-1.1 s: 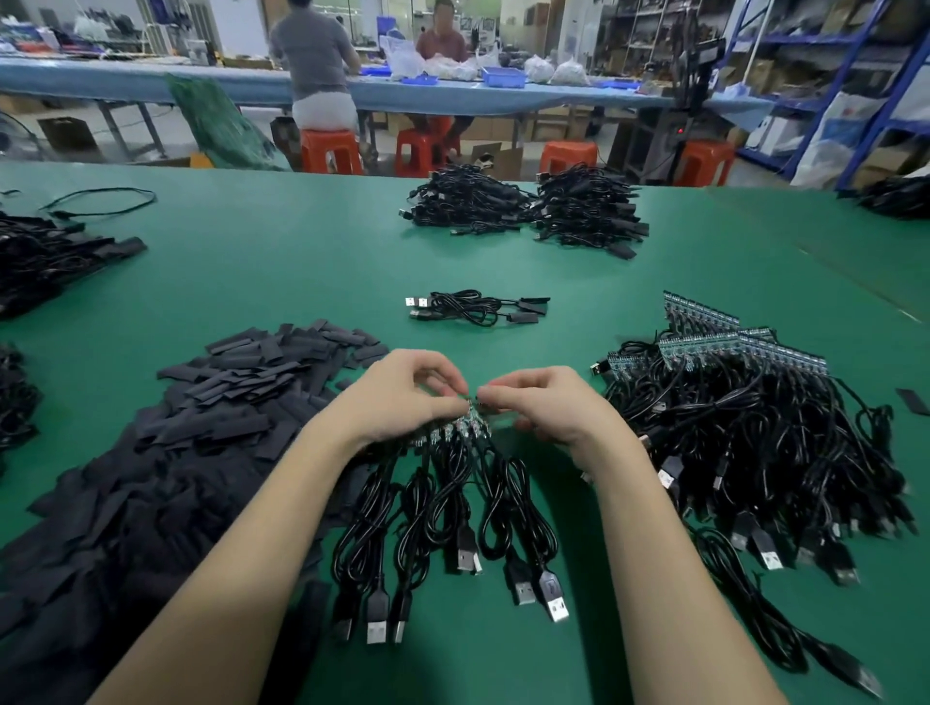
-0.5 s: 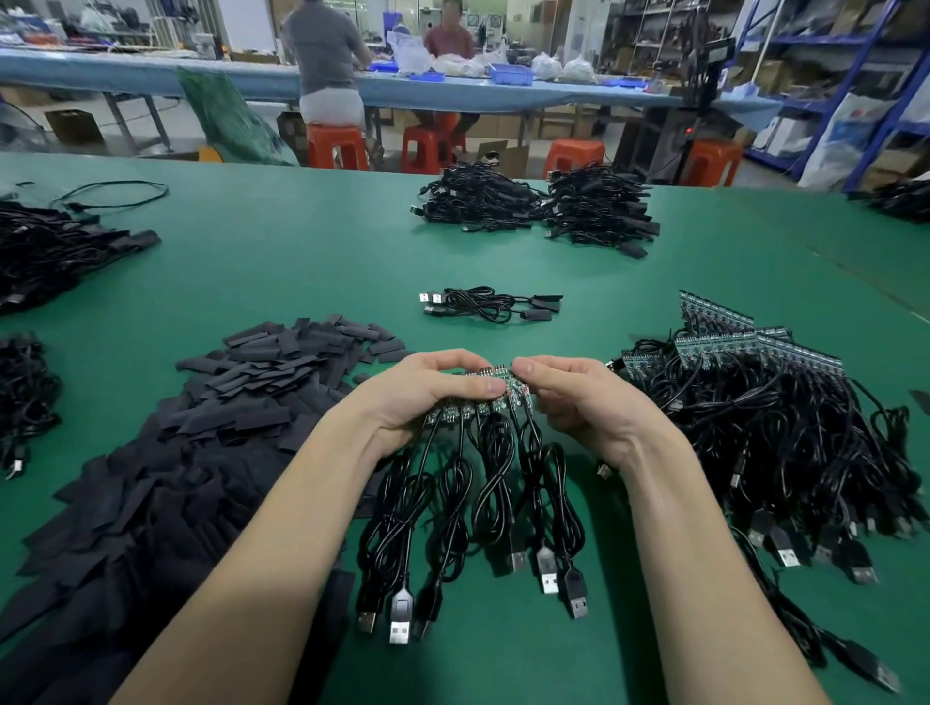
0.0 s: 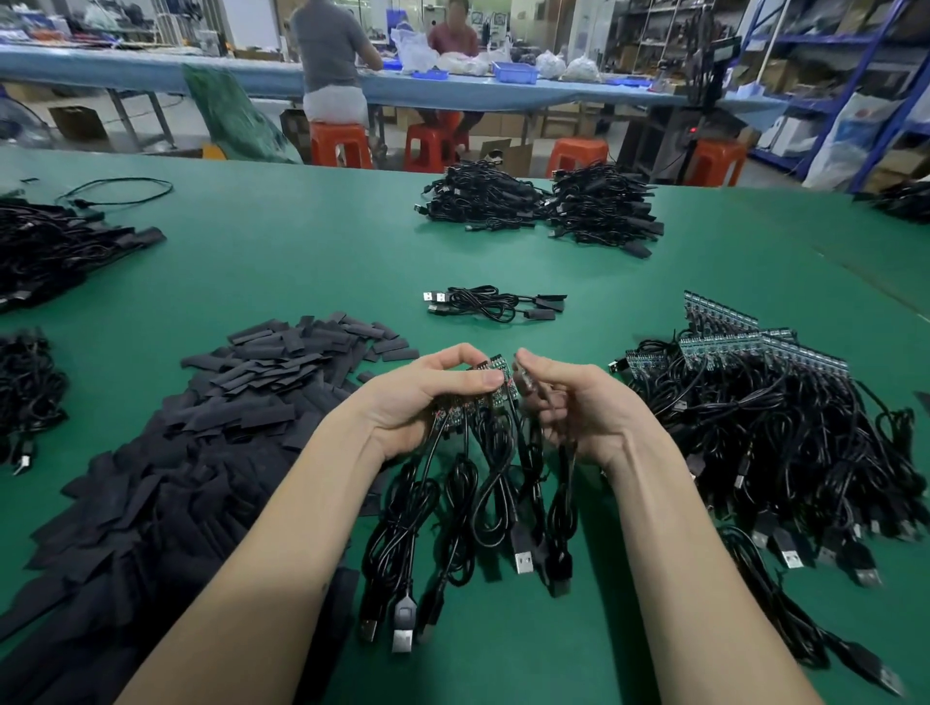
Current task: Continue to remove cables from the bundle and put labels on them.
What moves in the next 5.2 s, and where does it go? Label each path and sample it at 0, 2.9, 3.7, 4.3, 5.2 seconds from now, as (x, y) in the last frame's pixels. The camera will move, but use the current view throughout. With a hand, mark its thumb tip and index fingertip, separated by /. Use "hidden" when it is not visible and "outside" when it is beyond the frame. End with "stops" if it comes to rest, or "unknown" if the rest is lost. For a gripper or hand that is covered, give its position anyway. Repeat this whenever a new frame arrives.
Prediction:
coiled black USB cable: (561, 494) (531, 444) (531, 443) (523, 445) (517, 439)
flat black label sleeve: hidden (469, 268) (584, 316) (578, 323) (564, 338)
left hand: (501, 387)/(488, 373) (511, 358)/(505, 353) (530, 359)/(536, 361) (529, 369)/(529, 369) (528, 378)/(524, 363)
right hand: (510, 359)/(527, 372) (460, 292)/(476, 293) (568, 323)/(579, 308) (566, 333)/(575, 314) (554, 338)/(552, 334)

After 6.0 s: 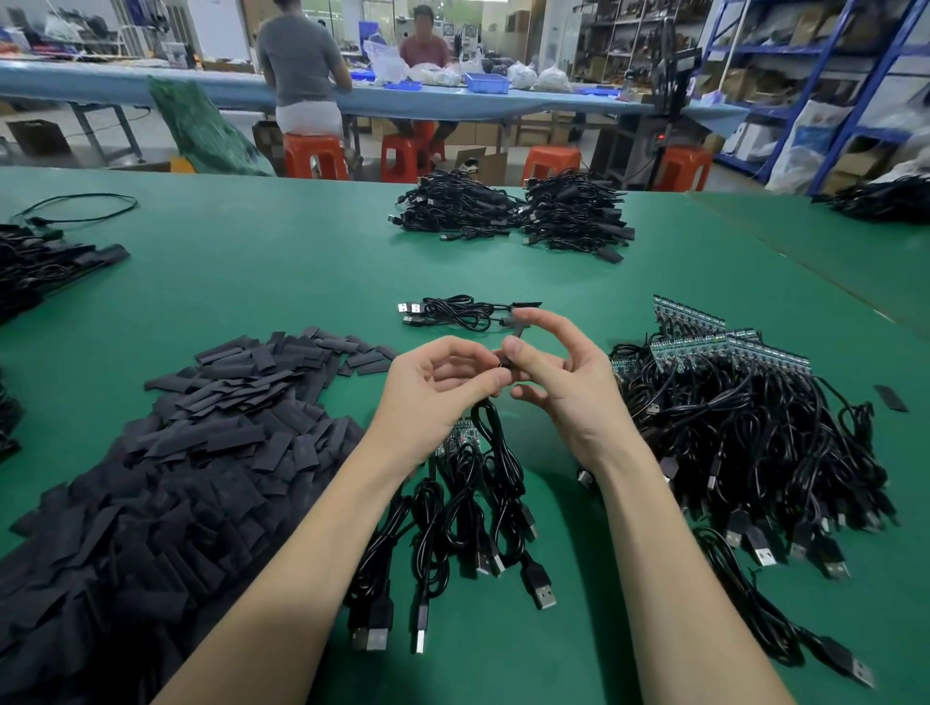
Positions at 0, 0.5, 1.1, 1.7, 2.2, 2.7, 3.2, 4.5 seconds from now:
bundle of black USB cables on a circuit board strip: (440, 523) (440, 523) (440, 523) (440, 523) (440, 523) (446, 493) stops
coiled black USB cable: (494, 451) (500, 448) (505, 372) (466, 309) (458, 318) stops
coiled black USB cable: hidden hidden (500, 512) (500, 512) (500, 512) (523, 494) (530, 479) (523, 427)
flat black label sleeve: (510, 349) (515, 349) (580, 318) (518, 326) stops
left hand: (504, 381)/(494, 366) (506, 376)/(498, 367) (520, 379)/(497, 356) (457, 311)/(456, 301) (456, 397)/(453, 399) (473, 402)/(468, 391) (476, 391)/(483, 388) (467, 372)/(456, 354)
right hand: (506, 343)/(507, 321) (507, 345)/(513, 323) (577, 309)/(594, 303) (510, 360)/(508, 359) (483, 393)/(480, 402) (477, 383)/(486, 384) (485, 384)/(483, 383) (478, 337)/(483, 334)

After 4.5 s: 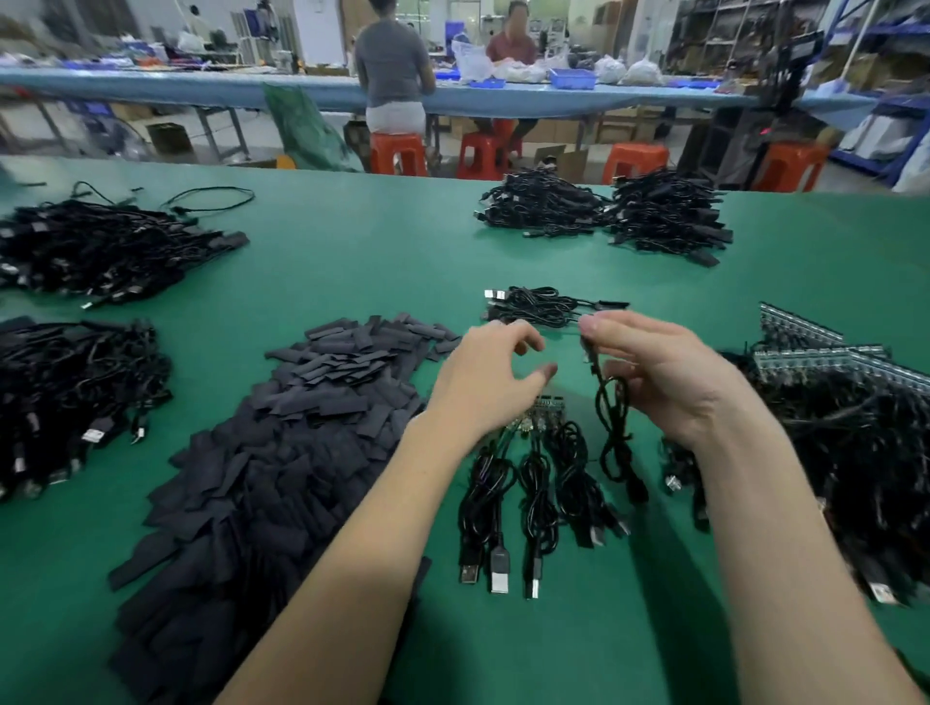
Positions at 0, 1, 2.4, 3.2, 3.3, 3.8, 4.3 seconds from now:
coiled black USB cable: (616, 422) (567, 438) (568, 422) (605, 413) stops
flat black label sleeve: hidden hidden (504, 334) (561, 321) (560, 325) (529, 312) (534, 316)
left hand: (554, 365)/(543, 347) (470, 374)/(455, 352) (497, 306)/(505, 314) (559, 341)/(562, 314) (558, 342)/(559, 312) (528, 321)/(529, 303) (531, 322)/(535, 305)
right hand: (577, 330)/(577, 328) (532, 350)/(539, 351) (552, 340)/(554, 341) (572, 340)/(566, 332) (574, 337)/(567, 331) (566, 360)/(555, 347) (565, 364)/(554, 353)

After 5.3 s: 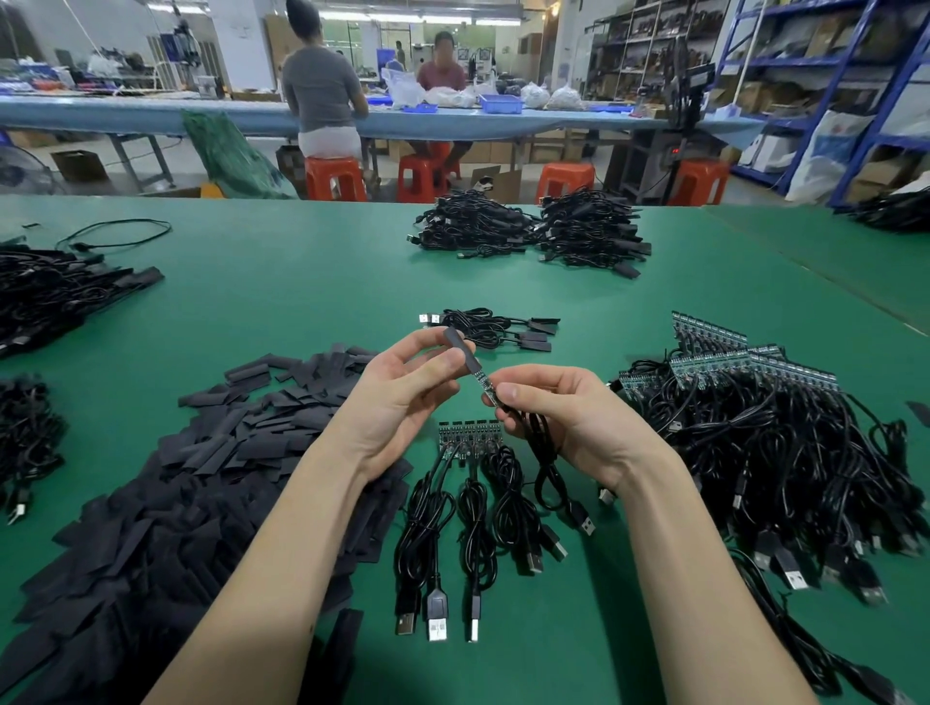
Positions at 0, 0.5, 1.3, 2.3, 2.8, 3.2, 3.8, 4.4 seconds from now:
coiled black USB cable: (542, 448) (546, 448) (530, 420) (454, 416) (450, 428) stops
flat black label sleeve: (462, 350) (466, 349) (506, 317) (544, 341) (541, 349) (538, 355) (521, 359) (516, 362)
left hand: (458, 358)/(459, 335) (464, 359)/(463, 331) (528, 384)/(511, 359) (515, 367)/(511, 357) (518, 373)/(516, 369) (509, 382)/(506, 374) (501, 382)/(495, 373) (504, 385)/(496, 376)
right hand: (499, 395)/(485, 385) (502, 395)/(490, 382) (510, 344)/(510, 324) (534, 342)/(535, 328) (532, 351)/(527, 340) (531, 356)/(526, 350) (521, 347)/(519, 332) (524, 351)/(523, 339)

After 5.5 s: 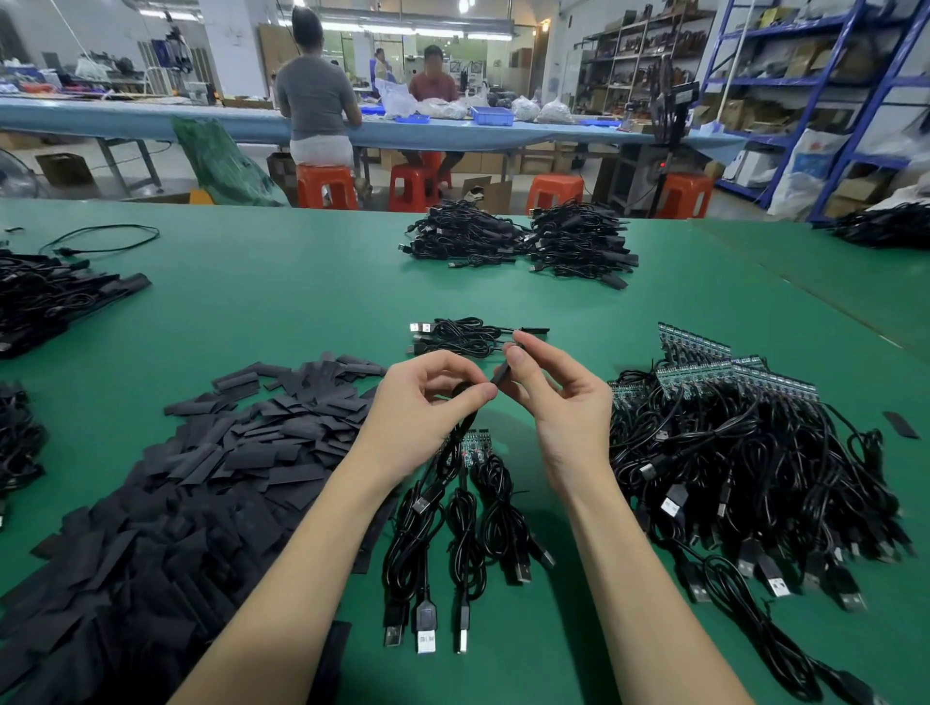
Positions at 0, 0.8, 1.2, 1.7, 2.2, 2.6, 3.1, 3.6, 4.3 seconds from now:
bundle of black USB cables on a circuit board strip: (461, 523) (461, 523) (461, 523) (461, 523) (463, 502) (452, 506) (433, 501) (443, 513) (435, 549)
coiled black USB cable: (450, 440) (477, 408) (479, 344) (480, 344) (464, 353) stops
coiled black USB cable: hidden hidden (503, 509) (503, 509) (513, 493) (503, 492) (508, 456) (592, 437) (518, 435)
flat black label sleeve: (504, 369) (529, 353) (523, 355) (516, 354) stops
left hand: (495, 391)/(487, 386) (503, 413)/(489, 377) (464, 349)/(466, 331) (469, 351)/(466, 336) (492, 402)/(484, 395) (489, 411)/(486, 400) (463, 391)/(453, 382) (482, 407)/(472, 407) (531, 398)/(517, 386)
right hand: (508, 356)/(513, 340) (530, 348)/(540, 333) (550, 363)/(557, 362) (497, 411)/(499, 420) (492, 399)/(492, 398) (486, 406)/(478, 404) (522, 385)/(522, 382) (558, 352)/(557, 356) (530, 339)/(536, 338)

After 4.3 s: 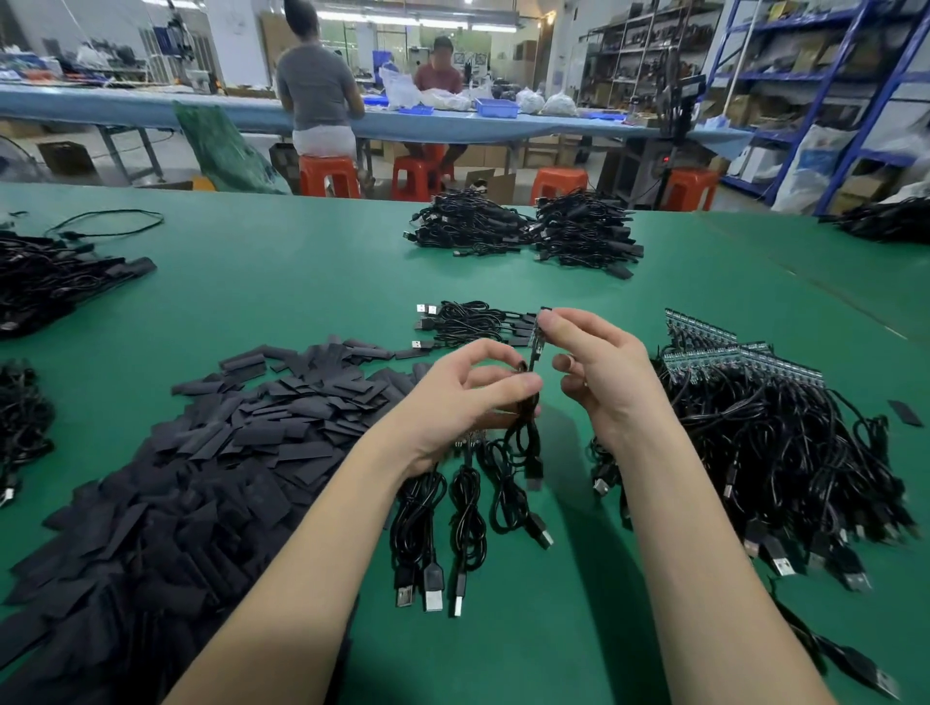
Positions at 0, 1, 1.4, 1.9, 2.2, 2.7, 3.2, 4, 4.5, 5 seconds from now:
coiled black USB cable: (526, 414) hidden hidden hidden (453, 420) (454, 430) (454, 435) (454, 438) (460, 437) (467, 436)
flat black label sleeve: hidden hidden hidden (395, 293) (545, 350) (570, 345) (567, 341) (548, 366) (551, 361) (556, 362)
right hand: (539, 319)/(545, 318) (362, 363)/(361, 359) (343, 364)/(339, 349) (390, 303)/(392, 294) (521, 360)/(544, 357) (554, 351)/(558, 336) (545, 350)/(553, 334) (537, 380)/(532, 362) (541, 363)/(537, 355) (541, 366)/(538, 360)

